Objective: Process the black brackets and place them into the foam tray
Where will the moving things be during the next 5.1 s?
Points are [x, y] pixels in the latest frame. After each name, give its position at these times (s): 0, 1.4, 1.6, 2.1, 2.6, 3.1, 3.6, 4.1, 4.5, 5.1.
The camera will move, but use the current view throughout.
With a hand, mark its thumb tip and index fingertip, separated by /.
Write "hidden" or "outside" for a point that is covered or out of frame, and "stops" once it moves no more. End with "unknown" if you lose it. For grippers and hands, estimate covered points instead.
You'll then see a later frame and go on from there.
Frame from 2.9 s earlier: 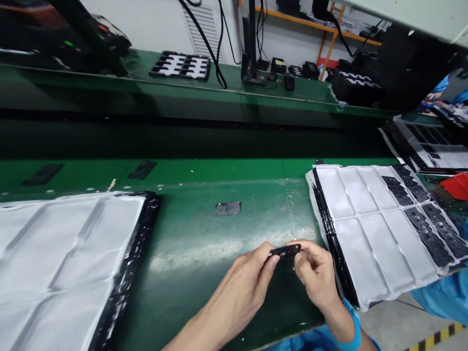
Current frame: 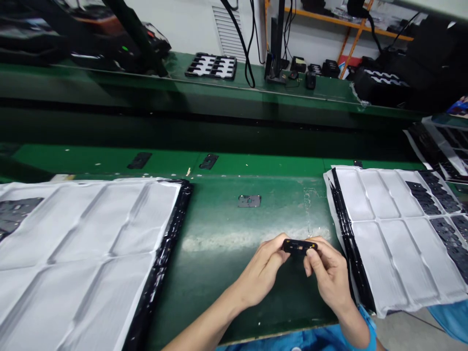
black plastic bracket: [299, 247] [297, 249] [296, 249] [295, 256] [291, 256] [287, 260] [285, 260] [280, 261] [250, 204] [249, 204]
left hand: [284, 249]/[284, 264] [288, 247]/[292, 264] [288, 247]/[290, 266] [285, 255]/[288, 270] [281, 253]/[283, 270] [280, 248]/[272, 269] [279, 257]/[274, 275] [268, 259]/[271, 267] [241, 205]/[241, 204] [254, 168]/[248, 166]
right hand: [309, 249]/[298, 254] [308, 244]/[297, 241] [308, 245]/[297, 241] [306, 246]/[294, 247] [301, 250]/[291, 248] [298, 259]/[286, 254] [296, 251]/[286, 249] [289, 250]/[279, 251] [279, 253]/[272, 244] [277, 255]/[270, 254]

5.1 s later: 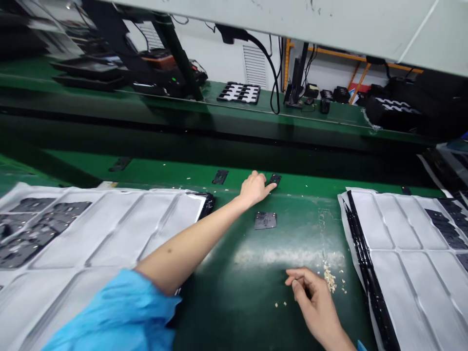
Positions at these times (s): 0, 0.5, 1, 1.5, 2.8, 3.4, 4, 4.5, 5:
black plastic bracket: [276, 179] [311, 217] [366, 279] [380, 272] [334, 295] [335, 291] [323, 285] [323, 293] [320, 295]
left hand: [272, 185]/[266, 183] [300, 216]/[301, 218] [312, 276]/[321, 254] [304, 296]/[307, 259] [302, 286]/[302, 312] [302, 284]/[303, 309] [299, 280]/[299, 303] [298, 279]/[297, 304] [298, 267]/[300, 288]
right hand: [293, 279]/[285, 276] [320, 272]/[316, 259] [337, 262]/[333, 264] [338, 264]/[331, 262] [325, 271]/[308, 278] [325, 270]/[311, 278] [320, 276]/[306, 273] [316, 279]/[305, 270] [316, 273]/[306, 276]

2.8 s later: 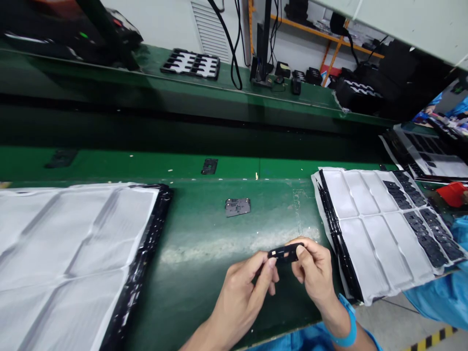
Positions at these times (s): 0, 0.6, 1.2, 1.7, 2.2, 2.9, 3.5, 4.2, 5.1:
black plastic bracket: [285, 253] [288, 251] [280, 249] [280, 253] [275, 253] [274, 255] stops
left hand: [275, 261]/[276, 283] [275, 259]/[277, 281] [272, 256]/[273, 277] [271, 256]/[272, 278] [270, 245]/[274, 264] [272, 243]/[274, 254] [268, 241]/[273, 251] [271, 250]/[275, 252] [270, 251]/[269, 264]
right hand: [297, 244]/[282, 254] [297, 243]/[285, 253] [293, 249]/[279, 250] [290, 253]/[278, 247] [288, 247]/[279, 252] [288, 248]/[279, 251] [287, 252]/[277, 264] [286, 247]/[277, 251] [288, 247]/[279, 242]

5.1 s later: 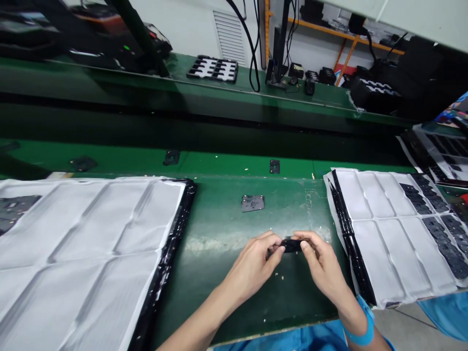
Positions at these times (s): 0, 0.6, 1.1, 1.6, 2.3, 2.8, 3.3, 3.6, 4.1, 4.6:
black plastic bracket: [290, 246] [292, 239] [293, 243] [298, 252] [295, 253] [292, 254] [290, 256] [289, 256] [289, 258] [288, 260]
left hand: [284, 246]/[283, 258] [287, 239]/[286, 246] [290, 245]/[286, 256] [292, 257]/[290, 276] [289, 253]/[284, 276] [285, 250]/[278, 273] [281, 248]/[273, 271] [280, 248]/[273, 269] [280, 249]/[271, 271] [277, 253]/[271, 285]
right hand: [301, 243]/[292, 238] [304, 246]/[301, 229] [304, 240]/[294, 240] [309, 242]/[297, 249] [307, 245]/[296, 252] [303, 248]/[293, 253] [300, 250]/[290, 254] [299, 251]/[289, 255] [298, 256]/[288, 260] [299, 249]/[290, 255]

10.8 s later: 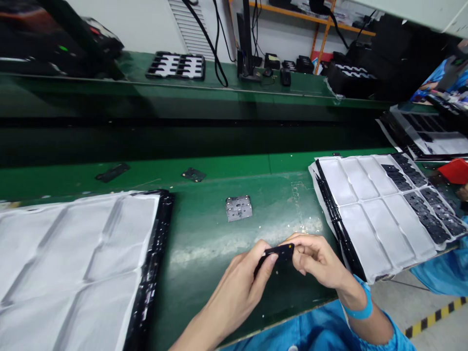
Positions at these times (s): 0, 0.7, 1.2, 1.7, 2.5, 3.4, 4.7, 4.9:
black plastic bracket: [279, 251] [276, 248] [282, 245] [279, 240] [287, 247] [281, 253] [261, 258] [260, 257]
left hand: [275, 255]/[268, 272] [263, 241]/[261, 263] [270, 247]/[271, 263] [279, 245]/[276, 255] [281, 253]/[283, 272] [271, 249]/[272, 276] [253, 255]/[251, 269] [251, 254]/[251, 270]
right hand: [288, 259]/[280, 257] [287, 250]/[277, 256] [293, 243]/[286, 248] [294, 237]/[285, 237] [297, 238]/[290, 242] [292, 244]/[288, 250] [269, 245]/[265, 250] [268, 243]/[266, 251]

